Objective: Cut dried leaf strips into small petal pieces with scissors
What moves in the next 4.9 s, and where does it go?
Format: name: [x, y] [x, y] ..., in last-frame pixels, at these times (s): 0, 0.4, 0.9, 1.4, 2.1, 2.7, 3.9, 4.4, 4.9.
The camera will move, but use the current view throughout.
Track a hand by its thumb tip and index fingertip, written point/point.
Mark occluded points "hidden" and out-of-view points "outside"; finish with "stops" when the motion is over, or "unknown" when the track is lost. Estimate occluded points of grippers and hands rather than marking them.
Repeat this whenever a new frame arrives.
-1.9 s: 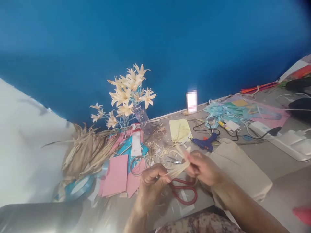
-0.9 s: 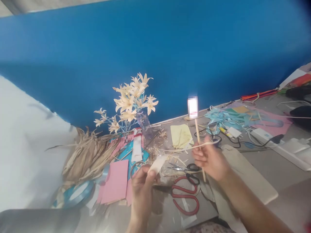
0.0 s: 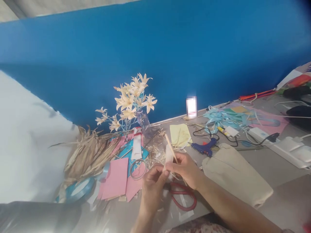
wide dried leaf strip: [169, 157] [169, 170] [165, 164] [172, 175] [167, 159] [141, 180] [143, 181] [143, 182] [142, 186]
thin wooden stick: [173, 151] [187, 150] [192, 153] [184, 153] [172, 153] [187, 164] [198, 160] stops
black-handled scissors: [182, 174] [182, 174] [182, 174] [182, 174] [182, 174] [182, 174] [176, 163] [175, 171] [173, 173]
left hand: [166, 170]/[167, 175] [164, 178]/[162, 186] [145, 176]/[146, 183] [162, 174]/[161, 179] [148, 166]/[150, 163] [139, 168]/[139, 176] [141, 166]/[142, 175] [145, 165]/[145, 174] [150, 169]/[148, 178]
right hand: [166, 166]/[169, 167] [177, 152]/[182, 159] [183, 152]/[185, 155] [170, 175]/[171, 173] [171, 165]/[178, 170] [195, 161]/[196, 166] [190, 167]/[183, 173] [190, 191]/[186, 188] [188, 197]/[189, 193]

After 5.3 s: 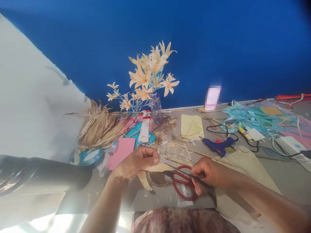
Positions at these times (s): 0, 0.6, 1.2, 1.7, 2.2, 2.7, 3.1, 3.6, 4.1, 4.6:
wide dried leaf strip: [145, 172] [154, 174] [156, 174] [157, 164] [159, 162] hidden hidden hidden hidden hidden
black-handled scissors: [188, 175] [181, 171] [180, 172] [182, 170] [191, 157] [191, 133] [180, 137] [182, 136] [176, 141] [170, 142]
small dried leaf petal piece: hidden hidden hidden [167, 151] [173, 137] [175, 143] [172, 154] [173, 150] [167, 138] [168, 136]
left hand: [159, 160]/[154, 167] [161, 150]/[157, 160] [162, 152]/[159, 160] [158, 141]/[163, 152] [176, 132]/[171, 136] [172, 141]/[170, 145] [174, 150]/[171, 154] [172, 147]/[170, 153] [166, 141]/[164, 143] [168, 140]/[167, 143]
right hand: [195, 190]/[199, 194] [180, 187]/[184, 184] [176, 189]/[185, 188] [178, 181]/[189, 183] [186, 164]/[198, 164] [176, 143]/[178, 140] [174, 154]/[175, 148] [174, 151]/[177, 147] [178, 148]/[174, 154] [171, 155]/[172, 160]

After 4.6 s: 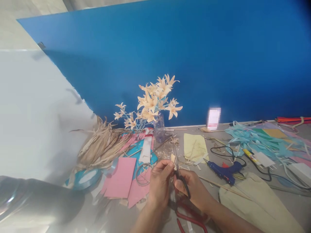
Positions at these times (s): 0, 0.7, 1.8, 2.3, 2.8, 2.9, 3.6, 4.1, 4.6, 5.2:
black-handled scissors: [177, 170] [175, 173] [174, 174] [175, 175] [174, 175] [174, 175] [174, 179] [186, 169] [179, 184] [175, 192]
small dried leaf petal piece: [173, 159] [169, 158] [168, 158] [170, 159] [169, 159] [168, 159] [167, 160] [171, 186] [166, 173] [160, 173]
right hand: [176, 182]/[177, 188] [175, 186]/[178, 190] [174, 187]/[177, 191] [170, 186]/[172, 190] [173, 188]/[177, 195] [173, 188]/[178, 196] [172, 190]/[177, 200] [177, 184]/[176, 182] [178, 194]/[178, 203] [172, 208]/[182, 211]

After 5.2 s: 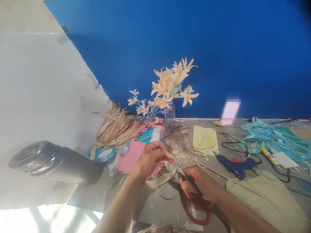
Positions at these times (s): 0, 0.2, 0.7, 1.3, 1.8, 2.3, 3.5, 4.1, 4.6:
black-handled scissors: [182, 174] [182, 173] [182, 174] [187, 161] [200, 156] [187, 161] [182, 167] stops
small dried leaf petal piece: [170, 156] [169, 155] [168, 156] [172, 152] [187, 160] [181, 160] [175, 150] stops
left hand: [168, 152]/[165, 153] [168, 152]/[165, 153] [168, 153]/[164, 154] [170, 150]/[167, 154] [189, 165]/[185, 169] [180, 157]/[177, 161] [176, 153]/[174, 158] stops
right hand: [179, 186]/[188, 191] [179, 188]/[188, 191] [178, 190]/[188, 193] [180, 170]/[183, 174] [188, 162]/[189, 160] [185, 169]/[186, 176] [183, 179]/[186, 186] stops

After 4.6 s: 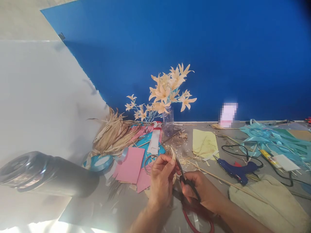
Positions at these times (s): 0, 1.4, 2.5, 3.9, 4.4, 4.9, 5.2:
black-handled scissors: [183, 175] [182, 178] [196, 167] [205, 166] [215, 163] [214, 148] [207, 150]
small dried leaf petal piece: [173, 157] [172, 158] [182, 172] [187, 172] [188, 169] hidden hidden
left hand: [174, 161]/[173, 166] [173, 161]/[171, 165] [180, 168]/[176, 172] [181, 167]/[180, 173] [184, 161]/[181, 166] [184, 135]/[184, 135] [166, 162]/[165, 170]
right hand: [184, 190]/[189, 198] [186, 190]/[187, 201] [183, 175]/[186, 170] [192, 175]/[193, 169] [202, 171]/[201, 167] [204, 149]/[206, 157] [198, 154]/[200, 163]

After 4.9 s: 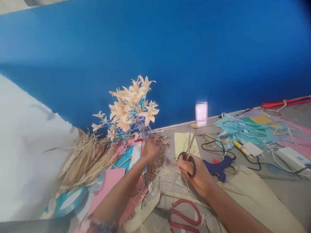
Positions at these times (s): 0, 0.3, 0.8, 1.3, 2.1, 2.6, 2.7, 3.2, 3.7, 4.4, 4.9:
wide dried leaf strip: [143, 212] [143, 212] [146, 207] [149, 203] [156, 188] [146, 193] [141, 194] [144, 198] [145, 200] [151, 228] [151, 228]
black-handled scissors: [188, 156] [183, 160] [170, 181] [168, 178] [176, 170] [167, 191] [167, 194] [169, 197] [167, 197] [179, 163] [175, 166]
left hand: [163, 145]/[163, 145] [145, 183]/[145, 192] [143, 214]/[149, 217] [150, 212]/[149, 219] [146, 182]/[149, 177] [146, 187]/[149, 188] [143, 192]/[146, 189] [142, 201]/[148, 194] [143, 199]/[148, 195] [148, 175]/[145, 176] [148, 172]/[145, 173]
right hand: [179, 160]/[183, 167] [174, 166]/[178, 175] [164, 195]/[168, 191] [163, 192]/[164, 189] [166, 176]/[171, 176] [162, 208]/[167, 201] [166, 216]/[169, 208] [166, 221]/[173, 212] [163, 216]/[182, 206] [171, 170]/[175, 170] [168, 176]/[173, 175]

